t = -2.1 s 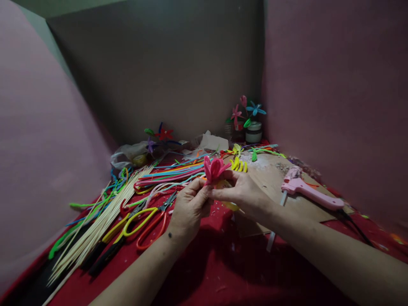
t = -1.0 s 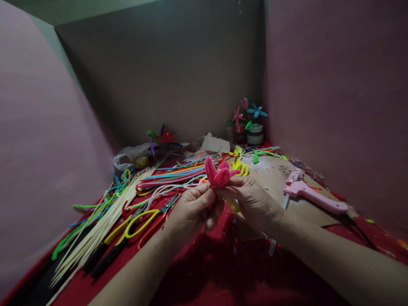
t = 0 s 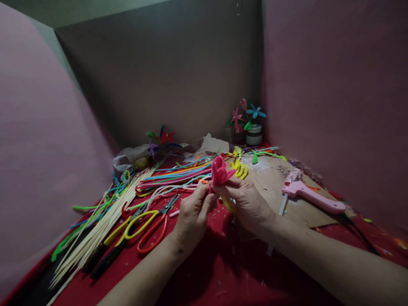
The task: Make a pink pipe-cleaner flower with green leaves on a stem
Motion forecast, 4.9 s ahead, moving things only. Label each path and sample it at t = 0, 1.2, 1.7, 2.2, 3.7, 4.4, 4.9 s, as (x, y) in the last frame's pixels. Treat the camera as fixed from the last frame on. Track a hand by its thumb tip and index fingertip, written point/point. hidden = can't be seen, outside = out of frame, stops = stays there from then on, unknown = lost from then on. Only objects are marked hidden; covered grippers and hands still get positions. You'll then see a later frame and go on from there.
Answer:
left hand: (216, 195)/(217, 201) (214, 193)/(216, 205) (210, 196)/(215, 193) (214, 195)/(215, 204) (211, 189)/(214, 188) (217, 191)/(215, 189) (214, 190)/(213, 197)

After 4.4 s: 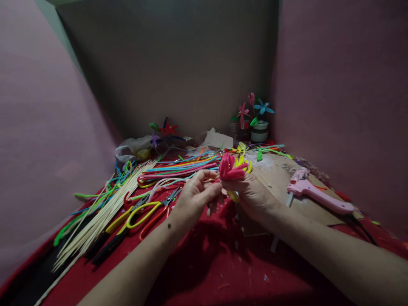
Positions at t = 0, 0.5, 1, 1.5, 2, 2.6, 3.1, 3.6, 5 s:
pink pipe-cleaner flower: (230, 169) (224, 167) (221, 167) (222, 165) (226, 169) (224, 169) (221, 159) (223, 162) (225, 173)
left hand: (223, 185)/(221, 183) (219, 184)/(219, 191) (218, 188)/(217, 196) (219, 180)/(224, 191) (222, 183)/(226, 193) (219, 172)/(220, 173) (209, 173)/(222, 165) (207, 152)/(207, 143) (211, 162)/(211, 160)
right hand: (221, 184)/(220, 183) (219, 188)/(214, 177) (222, 185)/(215, 176) (225, 177)/(216, 181) (224, 180)/(214, 176) (222, 181)/(214, 176) (219, 170)/(211, 173) (221, 169)/(216, 172) (226, 179)/(219, 182)

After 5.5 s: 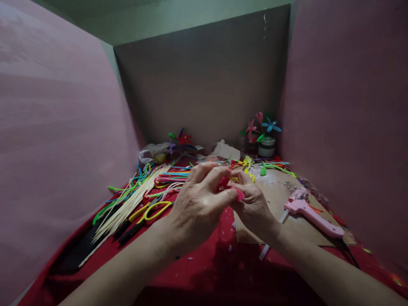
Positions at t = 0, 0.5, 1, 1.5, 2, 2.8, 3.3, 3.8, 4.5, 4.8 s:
pink pipe-cleaner flower: (229, 188) (227, 181) (229, 171) (228, 169) (231, 172) (230, 180) (226, 182) (229, 180) (235, 179) (233, 178)
left hand: (232, 194)/(240, 196) (223, 197)/(230, 175) (229, 190)/(228, 179) (222, 185)/(227, 185) (227, 188)/(226, 194) (214, 186)/(213, 183) (213, 180)/(208, 192) (230, 198)/(230, 197) (243, 194)/(239, 196) (222, 184)/(227, 182)
right hand: (221, 193)/(216, 194) (226, 187)/(219, 190) (229, 177)/(227, 178) (223, 184)/(222, 177) (230, 183)/(229, 186) (229, 187)/(225, 191) (226, 189)/(221, 188) (229, 186)/(225, 188) (227, 190)/(225, 188) (233, 185)/(229, 185)

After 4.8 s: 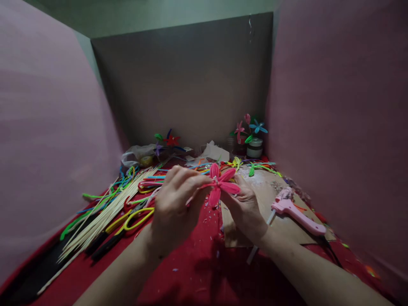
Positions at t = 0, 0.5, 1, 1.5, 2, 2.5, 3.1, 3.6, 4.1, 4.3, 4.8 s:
pink pipe-cleaner flower: (219, 182) (227, 174) (220, 175) (221, 178) (213, 185) (219, 182) (221, 184) (220, 187) (219, 186) (219, 187) (216, 190)
left hand: (207, 189)/(211, 186) (219, 190)/(221, 196) (215, 186)/(213, 195) (195, 175)/(197, 188) (211, 197)/(210, 206) (215, 205)/(214, 216) (198, 177)/(196, 177) (219, 199)/(210, 165) (216, 202)/(204, 167) (214, 206)/(214, 185) (205, 198)/(215, 191)
right hand: (219, 188)/(215, 189) (221, 181)/(222, 185) (219, 184)/(218, 188) (218, 186)/(214, 182) (215, 194)/(208, 189) (222, 189)/(215, 186) (220, 192)/(216, 187) (218, 195)/(217, 189) (217, 195)/(217, 187) (217, 194)/(215, 187) (215, 198)/(212, 193)

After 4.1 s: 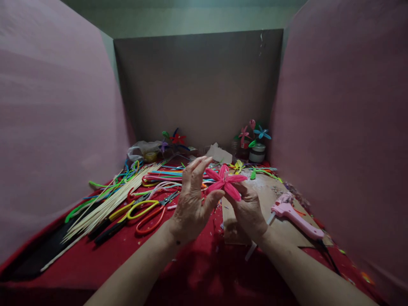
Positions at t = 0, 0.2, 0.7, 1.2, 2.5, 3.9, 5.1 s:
pink pipe-cleaner flower: (224, 181) (224, 182) (222, 184) (228, 178) (223, 180) (220, 183) (217, 191)
left hand: (222, 193)/(213, 160) (220, 198)/(221, 178) (210, 191)/(220, 185) (210, 184)/(207, 170) (218, 189)/(218, 198) (222, 196)/(227, 203) (203, 188)/(207, 202)
right hand: (222, 189)/(222, 182) (222, 189)/(220, 183) (219, 192)/(217, 188) (227, 181)/(222, 182) (221, 189)/(218, 189) (221, 193)/(216, 192) (215, 201)/(209, 198)

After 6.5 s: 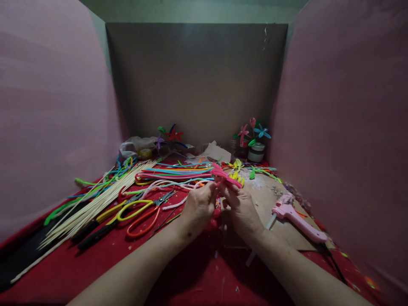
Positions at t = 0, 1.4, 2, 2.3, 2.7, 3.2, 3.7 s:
pink pipe-cleaner flower: (224, 176) (228, 178) (224, 183) (223, 185) (224, 184) (229, 178) (226, 178)
left hand: (217, 191)/(219, 198) (220, 193)/(218, 207) (232, 204)/(232, 210) (222, 229)/(225, 217) (213, 190)/(204, 202) (222, 195)/(222, 201) (223, 192)/(224, 198)
right hand: (220, 185)/(215, 183) (229, 186)/(227, 181) (225, 191)/(220, 185) (225, 192)/(220, 189) (223, 191)/(219, 185) (223, 184)/(217, 179) (221, 188)/(215, 182)

